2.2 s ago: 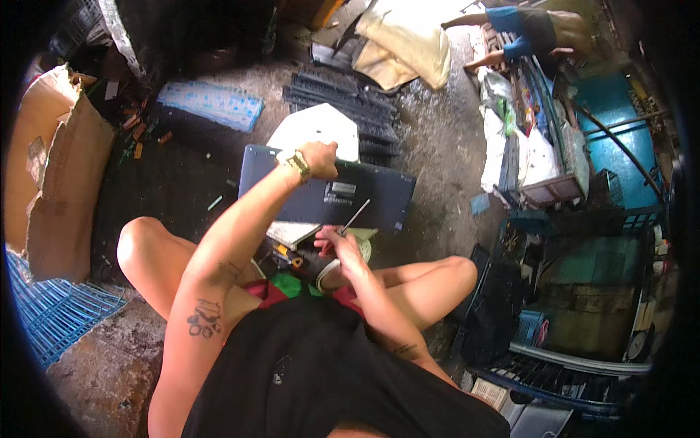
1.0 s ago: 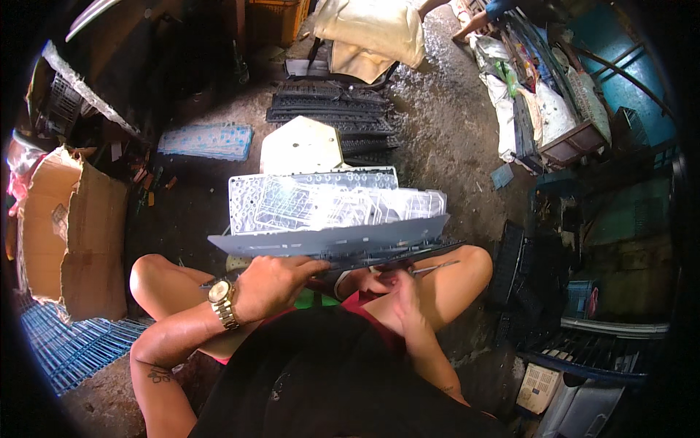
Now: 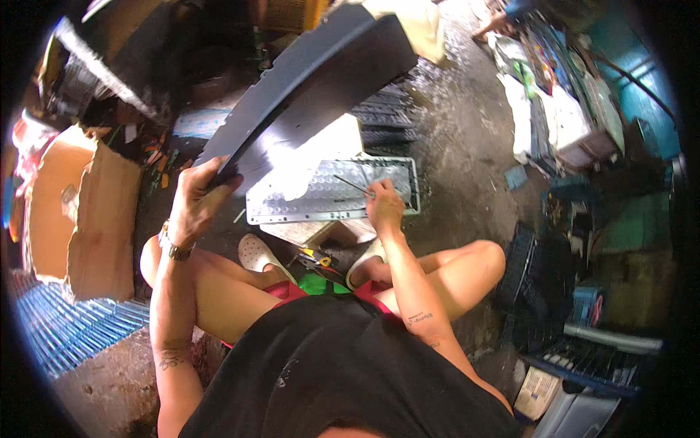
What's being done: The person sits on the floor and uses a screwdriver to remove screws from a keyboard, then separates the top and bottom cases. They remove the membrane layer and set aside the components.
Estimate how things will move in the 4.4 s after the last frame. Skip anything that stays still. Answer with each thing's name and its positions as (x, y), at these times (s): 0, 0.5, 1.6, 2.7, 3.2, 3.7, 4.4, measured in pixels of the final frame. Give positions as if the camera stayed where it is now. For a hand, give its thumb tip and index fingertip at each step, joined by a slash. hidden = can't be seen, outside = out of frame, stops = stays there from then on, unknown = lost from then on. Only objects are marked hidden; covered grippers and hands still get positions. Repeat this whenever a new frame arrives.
red-handled screwdriver: (364, 191) (585, 138) (418, 182) (615, 208) (471, 179) (617, 311) (504, 279)
black keyboard bottom case: (312, 93) (296, 80) (144, 124) (323, 186) (315, 188) stops
keyboard top case with keys: (332, 192) (332, 192) (333, 182) (573, 113) (343, 135) (628, 231) hidden
translucent rubber dome sheet: (328, 188) (520, 90) (215, 71) hidden hidden hidden hidden
clear printed membrane sheet: (301, 155) hidden hidden (323, 189) (313, 189) stops
left hand: (237, 185)/(242, 168) (254, 180)/(251, 163) (143, 172)/(131, 159) (327, 249)/(316, 212) (325, 239)/(319, 212) (310, 231)/(305, 201) (316, 258)/(316, 240)
right hand: (367, 197)/(372, 192) (579, 107)/(568, 93) (405, 184)/(411, 191) (599, 185)/(604, 190) (443, 172)/(439, 166) (622, 288)/(617, 295) (495, 285)/(501, 280)

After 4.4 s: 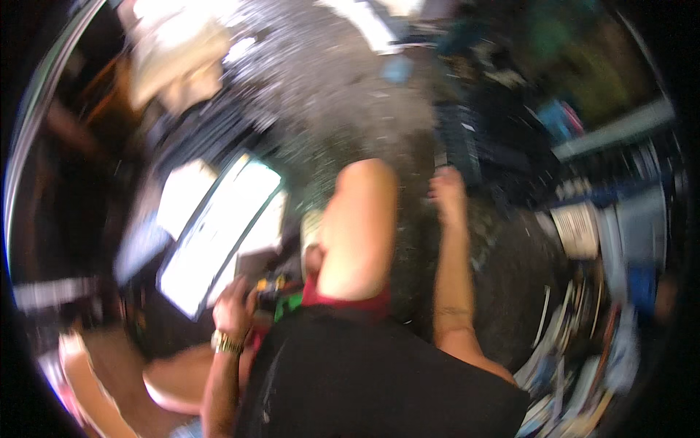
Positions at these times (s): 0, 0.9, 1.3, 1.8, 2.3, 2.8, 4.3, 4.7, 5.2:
red-handled screwdriver: (442, 171) (217, 178) (218, 176) (230, 165) (218, 177) (214, 177) (217, 177) (226, 173) (238, 168)
left hand: (254, 295)/(245, 280) (244, 274)/(222, 252) (244, 274)/(222, 252) (244, 274)/(222, 254) (240, 239)/(222, 225) (236, 187)/(238, 177) (242, 178)/(239, 178) (239, 190)/(238, 183) (237, 193)/(236, 190)
right hand: (437, 184)/(440, 174) (217, 166)/(215, 160) (217, 166)/(216, 159) (235, 158)/(232, 156) (222, 174)/(217, 168) (212, 175)/(215, 163) (216, 176)/(219, 165) (219, 176)/(211, 168) (219, 182)/(228, 163)

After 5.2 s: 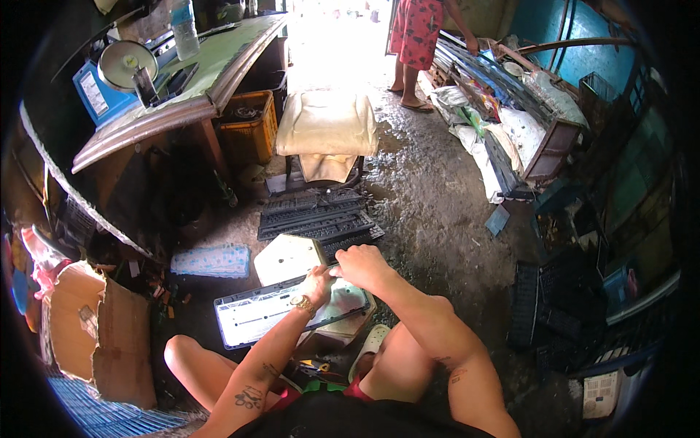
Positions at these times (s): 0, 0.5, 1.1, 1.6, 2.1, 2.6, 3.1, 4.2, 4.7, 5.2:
red-handled screwdriver: (351, 266) (360, 267) (358, 260) (351, 262) (369, 245) (355, 259) (360, 265) (357, 253) hidden hidden
left hand: (331, 281)/(331, 278) (331, 277)/(332, 276) (336, 274)/(329, 277) (334, 277)/(327, 279) (261, 238)/(260, 235) (352, 270)/(357, 258) (334, 161)/(326, 156) (358, 263)/(357, 259) (356, 265)/(355, 263) (353, 271)/(353, 269)
right hand: (333, 271)/(346, 259) (372, 274)/(369, 269) (361, 268)/(360, 256) (356, 271)/(355, 260) (376, 253)/(376, 243) (359, 248)/(361, 246) (363, 259)/(361, 260) (364, 250)/(362, 246) (352, 253)/(363, 250) (349, 265)/(363, 260)

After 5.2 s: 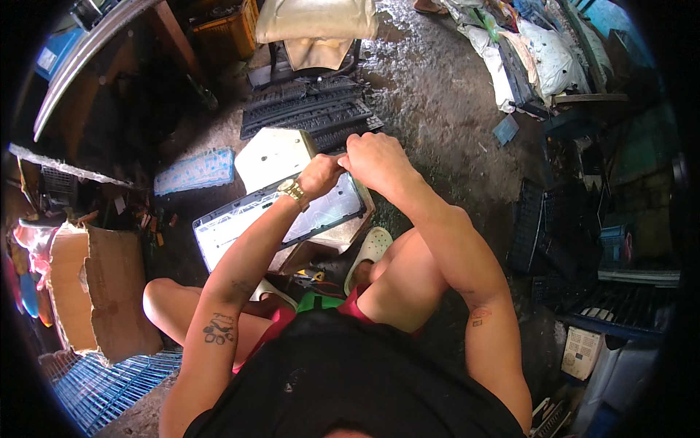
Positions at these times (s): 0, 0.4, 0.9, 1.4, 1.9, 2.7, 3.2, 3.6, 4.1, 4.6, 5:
red-handled screwdriver: hidden hidden hidden hidden (354, 157) (388, 137) (381, 131) (360, 143) (365, 140) (340, 149) (328, 156)
left hand: (348, 167)/(348, 164) (347, 167)/(347, 165) (349, 164)/(353, 163) (347, 167)/(347, 163) (339, 179)/(337, 178) (158, 182)/(165, 183) (168, 232)/(169, 228) (307, 203)/(306, 194) (333, 175)/(328, 166) (325, 156)/(326, 151) (331, 174)/(326, 169)
right hand: (342, 159)/(360, 154) (343, 156)/(358, 150) (352, 154)/(350, 143) (346, 157)/(350, 151) (358, 152)/(355, 147) (408, 132)/(402, 124) (394, 126)/(393, 119) (364, 137)/(371, 124) (365, 137)/(370, 122) (337, 154)/(342, 141) (327, 154)/(330, 145)

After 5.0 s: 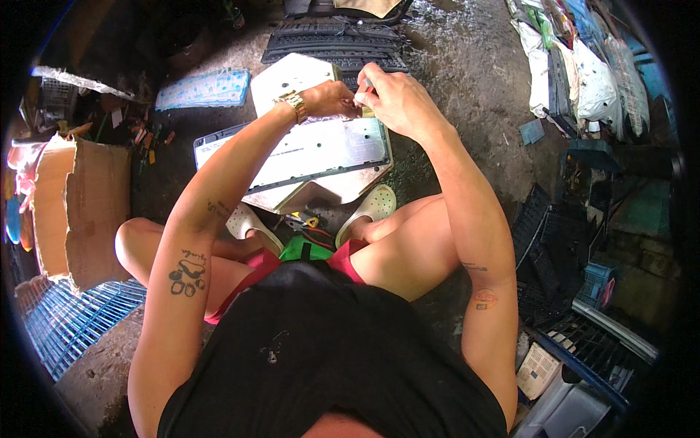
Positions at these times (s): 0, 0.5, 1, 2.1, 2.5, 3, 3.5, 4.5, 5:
red-handled screwdriver: (363, 96) (363, 93) (349, 98) (356, 105) (358, 108) (446, 84) hidden (341, 105) (342, 101)
left hand: (356, 117)/(351, 111) (353, 114)/(350, 111) (352, 117)/(350, 115) (356, 118)/(352, 115) (351, 119)/(352, 115) (345, 122)/(342, 116) (306, 131)/(312, 112) (340, 184)/(339, 149) unknown
right hand: (363, 94)/(368, 85) (360, 95)/(368, 85) (350, 98)/(363, 84) (350, 102)/(359, 90) (367, 105)/(368, 102) (461, 103)/(460, 90) unknown

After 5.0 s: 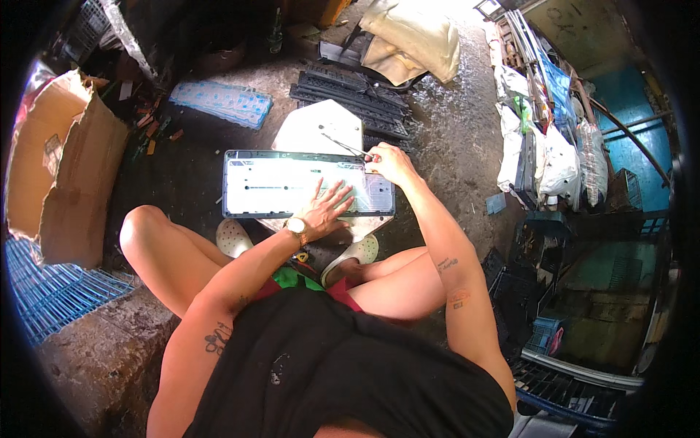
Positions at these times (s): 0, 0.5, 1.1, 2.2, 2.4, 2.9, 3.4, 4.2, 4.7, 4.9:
red-handled screwdriver: (360, 154) (352, 137) (414, 69) (310, 132) (376, 167) (486, 217) (517, 237) (388, 165) (461, 139) (470, 137)
clear printed membrane sheet: (308, 186) (308, 186) (308, 186) (308, 186) (308, 186) (308, 186) (308, 186) (308, 186) (364, 161) (362, 157)
small yellow circuit board: (372, 165) (355, 149) (408, 112) hidden hidden hidden hidden hidden hidden hidden
right hand: (368, 170)/(369, 159) (346, 149)/(349, 145) (401, 86)/(406, 92) (307, 143)/(308, 129) (365, 181)/(370, 173) (509, 197)/(497, 196) (537, 219)/(534, 209) (390, 176)/(389, 174) (447, 144)/(451, 139) (449, 140)/(452, 138)

